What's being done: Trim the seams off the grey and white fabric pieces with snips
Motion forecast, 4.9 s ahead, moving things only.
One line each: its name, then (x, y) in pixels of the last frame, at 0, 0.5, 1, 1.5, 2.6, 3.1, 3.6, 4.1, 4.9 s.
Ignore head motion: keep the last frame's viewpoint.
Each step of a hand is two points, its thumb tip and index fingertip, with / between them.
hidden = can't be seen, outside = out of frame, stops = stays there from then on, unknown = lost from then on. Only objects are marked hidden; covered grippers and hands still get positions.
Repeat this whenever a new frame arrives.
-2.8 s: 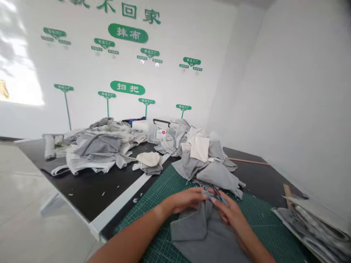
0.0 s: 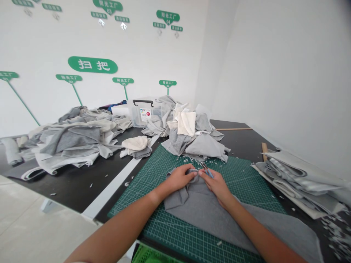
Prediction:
blue-handled thread snips: (207, 171) (203, 171) (200, 169) hidden hidden hidden (212, 170) (243, 183) (269, 204)
long grey fabric piece: (230, 219) (230, 217) (230, 217) (231, 218) (231, 217) (230, 218) (226, 212) (183, 191) (182, 192)
left hand: (197, 173)/(197, 173) (194, 168)/(195, 169) (195, 167)/(196, 171) (195, 170)/(196, 173) (197, 171)/(195, 176) (198, 173)/(197, 176) (169, 147)/(170, 149) (117, 152)/(113, 148) (187, 178)/(188, 180)
right hand: (200, 171)/(199, 172) (199, 172)/(198, 177) (201, 171)/(202, 181) (199, 172)/(203, 181) (199, 172)/(203, 181) (201, 171)/(204, 181) (207, 167)/(213, 177) (235, 183)/(236, 186) (255, 205)/(254, 205)

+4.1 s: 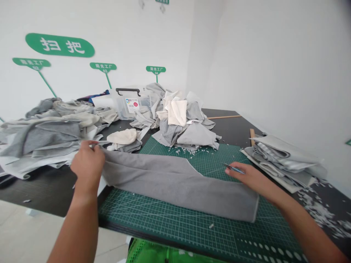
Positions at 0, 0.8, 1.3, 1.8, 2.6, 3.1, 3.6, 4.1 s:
blue-handled thread snips: (234, 169) (257, 187) (245, 189) (235, 190) (250, 165) (213, 164) (246, 155) (187, 155)
long grey fabric piece: (175, 183) (175, 184) (181, 196) (184, 197) (201, 202) (195, 206) (211, 192) (218, 190)
left hand: (99, 149)/(94, 144) (179, 169)/(180, 170) (183, 168)/(189, 161) (186, 167)/(187, 169) (181, 202)/(189, 208) (172, 178)/(170, 179) (144, 147)/(145, 146) (181, 154)/(180, 147)
right hand: (226, 169)/(227, 172) (244, 188)/(243, 189) unknown

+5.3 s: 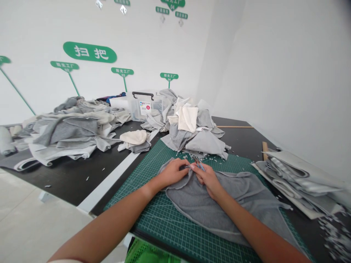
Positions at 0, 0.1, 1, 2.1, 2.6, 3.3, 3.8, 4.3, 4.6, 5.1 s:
left hand: (189, 169)/(193, 168) (189, 168)/(191, 169) (188, 166)/(191, 165) (187, 162)/(189, 163) (187, 162)/(190, 163) (187, 162)/(190, 164) (188, 164)/(191, 166) stops

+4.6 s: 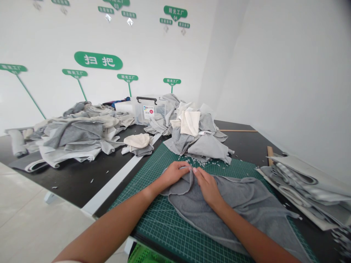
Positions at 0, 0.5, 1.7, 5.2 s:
blue-handled thread snips: hidden hidden (214, 170) (315, 133)
long grey fabric piece: (234, 210) (234, 211) (223, 204) (204, 133)
left hand: (190, 168)/(192, 171) (192, 169)/(193, 173) (159, 143)/(161, 141) (176, 117)/(179, 111)
right hand: (196, 169)/(198, 180) (194, 169)/(197, 179) (205, 171)/(211, 179) (262, 144)/(276, 150)

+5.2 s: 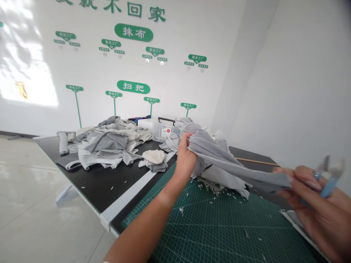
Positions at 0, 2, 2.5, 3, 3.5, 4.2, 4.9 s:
blue-handled thread snips: (328, 178) (263, 197) (276, 203) (275, 207) (268, 208) (263, 210) (256, 212)
long grey fabric piece: (225, 161) (225, 225) (168, 181) (136, 157) (116, 142) stops
small white fabric piece: (154, 156) (154, 156) (154, 156) (154, 156) (154, 156) (147, 136) (231, 217)
left hand: (201, 144)/(203, 139) (230, 219)/(230, 219) unknown
right hand: (279, 180)/(295, 188) (238, 199)/(258, 207) (251, 202)/(254, 207) (254, 207)/(248, 206) (247, 202)/(242, 208) (247, 206)/(244, 215) (236, 209)/(250, 220)

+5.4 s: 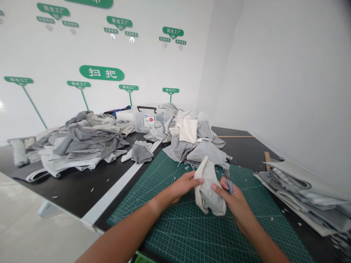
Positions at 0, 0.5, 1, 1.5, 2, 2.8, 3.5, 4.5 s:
blue-handled thread snips: (229, 183) (230, 183) (226, 185) (224, 185) (224, 187) (222, 192) (222, 189) (233, 183)
small white fabric piece: (209, 188) (210, 191) (208, 194) (208, 195) (209, 198) (209, 204) (207, 196) (207, 189)
left hand: (205, 181)/(207, 180) (200, 177)/(199, 176) (199, 180)/(201, 176) (198, 179)/(204, 180) (204, 187)/(201, 190) (206, 196)/(208, 193) (197, 184)/(199, 179) (195, 168)/(197, 171)
right hand: (214, 185)/(227, 191) (215, 184)/(228, 190) (214, 187)/(224, 192) (213, 188)/(223, 193) (212, 189)/(222, 194) (210, 191)/(218, 197) (212, 190)/(217, 195) (219, 182)/(229, 190)

